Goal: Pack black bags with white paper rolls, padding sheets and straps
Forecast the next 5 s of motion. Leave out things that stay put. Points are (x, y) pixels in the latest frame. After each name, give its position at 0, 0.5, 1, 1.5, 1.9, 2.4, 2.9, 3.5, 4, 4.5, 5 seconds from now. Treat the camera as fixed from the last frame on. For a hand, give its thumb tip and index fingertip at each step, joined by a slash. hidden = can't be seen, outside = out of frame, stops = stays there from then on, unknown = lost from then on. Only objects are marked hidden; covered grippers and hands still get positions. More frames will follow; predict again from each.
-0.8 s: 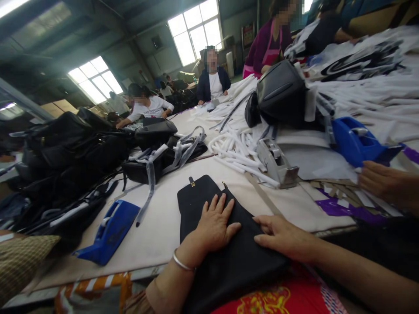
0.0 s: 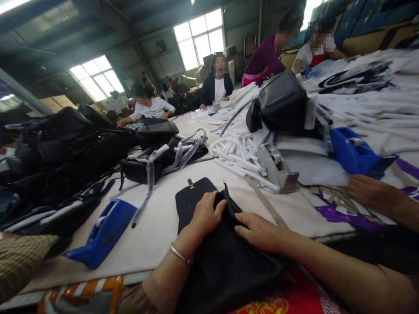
left hand: (223, 201)/(219, 192) (214, 199)/(212, 200) (209, 198)/(209, 199) (213, 201)/(213, 206) (212, 198)/(216, 196) (216, 193)/(213, 195) (208, 204)/(202, 195) (187, 226)/(183, 211) (181, 220)/(179, 221) unknown
right hand: (237, 229)/(235, 232) (237, 211)/(232, 213) (230, 217)/(220, 213) (221, 216)/(213, 204) (219, 223)/(215, 211) (224, 204)/(224, 211) (220, 207)/(223, 208) (220, 209)/(225, 211) (220, 209)/(226, 212) (219, 210)/(225, 212) (220, 207)/(224, 208)

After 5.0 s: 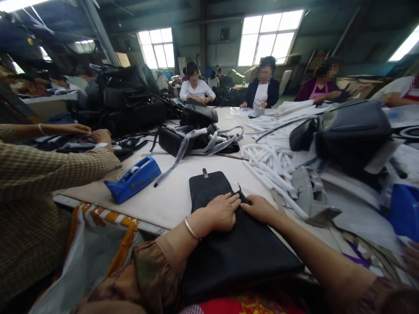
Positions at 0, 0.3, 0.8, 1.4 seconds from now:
left hand: (235, 215)/(242, 203) (236, 218)/(241, 209) (203, 242)/(191, 237) (211, 226)/(207, 206)
right hand: (242, 205)/(244, 208) (233, 211)/(227, 195) (229, 226)/(223, 204) (229, 228)/(224, 202)

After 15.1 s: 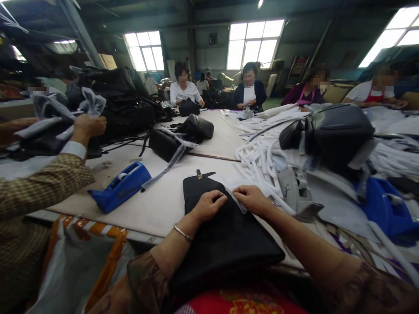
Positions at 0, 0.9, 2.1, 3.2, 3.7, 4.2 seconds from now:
white padding sheet: (234, 199) (221, 190) (228, 184) (234, 185) (233, 187) (232, 189)
white padding sheet: hidden hidden (276, 164) (374, 197) (357, 176) (345, 185)
right hand: (234, 195)/(231, 199) (233, 202)/(232, 205) (268, 183)/(264, 184) (341, 223)/(335, 224) (308, 186)/(309, 180) unknown

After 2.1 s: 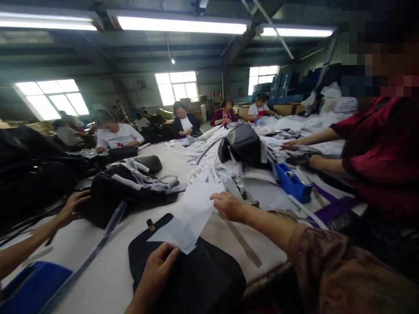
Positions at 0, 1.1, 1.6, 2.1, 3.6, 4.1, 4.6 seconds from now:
black flap bag with gold clasp: (187, 275) (187, 275) (187, 275) (187, 275) outside (193, 310) (193, 310)
white padding sheet: (180, 229) (186, 228) (185, 231) (185, 234) (153, 267) (162, 269) (165, 277)
white padding sheet: (204, 197) (274, 190) (264, 176) (258, 188) hidden hidden hidden
right hand: (218, 207)/(216, 208) (278, 213)/(275, 215) (250, 191)/(249, 185) unknown

